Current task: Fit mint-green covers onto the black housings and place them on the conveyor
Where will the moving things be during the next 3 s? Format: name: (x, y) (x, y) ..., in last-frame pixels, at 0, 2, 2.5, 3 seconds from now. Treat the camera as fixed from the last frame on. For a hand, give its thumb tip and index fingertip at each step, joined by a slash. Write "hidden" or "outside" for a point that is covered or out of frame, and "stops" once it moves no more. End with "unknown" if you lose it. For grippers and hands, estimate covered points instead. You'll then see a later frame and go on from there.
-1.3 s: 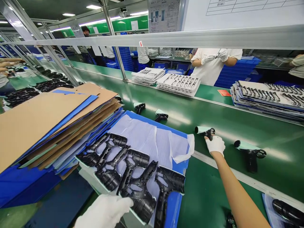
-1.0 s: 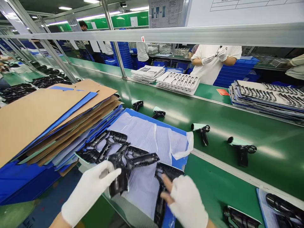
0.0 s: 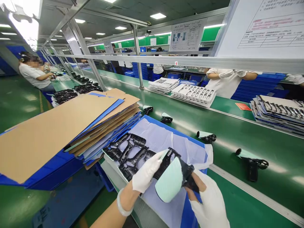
black housing half with mint cover: (165, 163) (185, 169) (188, 182) (189, 189)
black housing half with mint cover: (174, 180) (187, 183) (187, 195) (186, 200)
left hand: (164, 164)/(171, 153) (173, 176)/(173, 154) (187, 210)/(175, 157) (189, 214)/(176, 158)
right hand: (190, 186)/(190, 172) (176, 211)/(168, 205) unknown

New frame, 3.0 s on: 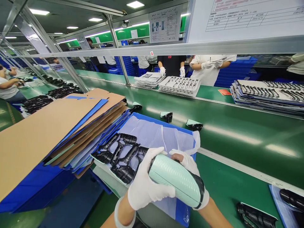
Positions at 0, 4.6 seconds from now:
black housing half with mint cover: (179, 175) (156, 117)
black housing half with mint cover: (175, 185) (157, 118)
black housing half with mint cover: (123, 170) (149, 163)
black housing half with mint cover: (142, 154) (157, 166)
left hand: (175, 197)/(162, 149) (152, 193)/(156, 144)
right hand: (176, 163)/(171, 164) (163, 169)/(162, 167)

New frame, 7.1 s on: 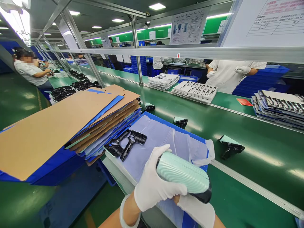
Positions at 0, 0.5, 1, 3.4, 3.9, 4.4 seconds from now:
black housing half with mint cover: (184, 168) (184, 169) (189, 181) (166, 117) stops
black housing half with mint cover: (183, 179) (181, 178) (184, 191) (166, 118) stops
black housing half with mint cover: (115, 147) (115, 147) (115, 147) (103, 142) (97, 145) (138, 148)
black housing half with mint cover: (134, 140) (134, 140) (134, 140) (128, 136) (135, 139) (153, 163)
left hand: (187, 192)/(168, 146) (179, 173)/(168, 147) (192, 201)/(173, 151) (103, 145)/(104, 145) (96, 145)/(103, 143) (145, 149)/(154, 145)

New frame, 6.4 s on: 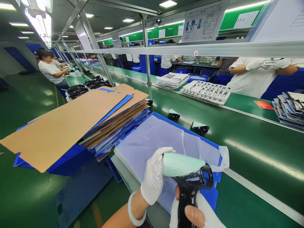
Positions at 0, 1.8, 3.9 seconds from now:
black housing half with mint cover: (184, 162) (194, 186) (218, 133)
black housing half with mint cover: (187, 172) (190, 196) (219, 134)
thin white foam sheet: (161, 144) (161, 144) (176, 156)
left hand: (162, 155)/(172, 151) (196, 214)/(180, 156) (163, 148)/(168, 151)
right hand: (187, 202)/(174, 190) (188, 169)/(184, 168) (221, 135)/(222, 139)

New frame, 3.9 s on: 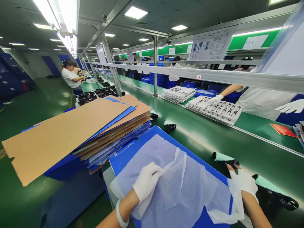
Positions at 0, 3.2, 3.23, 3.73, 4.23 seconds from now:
black housing half with mint cover: (226, 160) (187, 145) stops
black housing half with mint cover: (227, 161) (187, 146) stops
black housing half with mint cover: hidden (189, 191) (189, 191) (192, 191) (177, 189)
black housing half with mint cover: hidden (216, 194) (216, 194) (226, 186) hidden
left hand: (159, 172)/(164, 177) (87, 167)/(97, 155) (107, 172)/(114, 162) (183, 195)/(181, 195) (172, 180)/(170, 172)
right hand: (229, 164)/(231, 169) outside outside/(227, 227) (218, 206)/(215, 199) unknown

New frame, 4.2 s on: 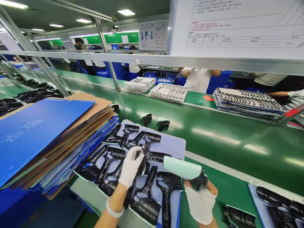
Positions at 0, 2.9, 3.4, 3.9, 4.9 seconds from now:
black housing half with mint cover: (147, 157) (159, 168) (161, 180) (167, 187) (161, 195)
black housing half with mint cover: hidden (158, 183) (156, 193) (163, 199) (169, 197)
left hand: (142, 153)/(140, 149) (148, 176)/(145, 156) (159, 207)/(148, 158) (162, 211)/(152, 160) (168, 206)/(156, 157)

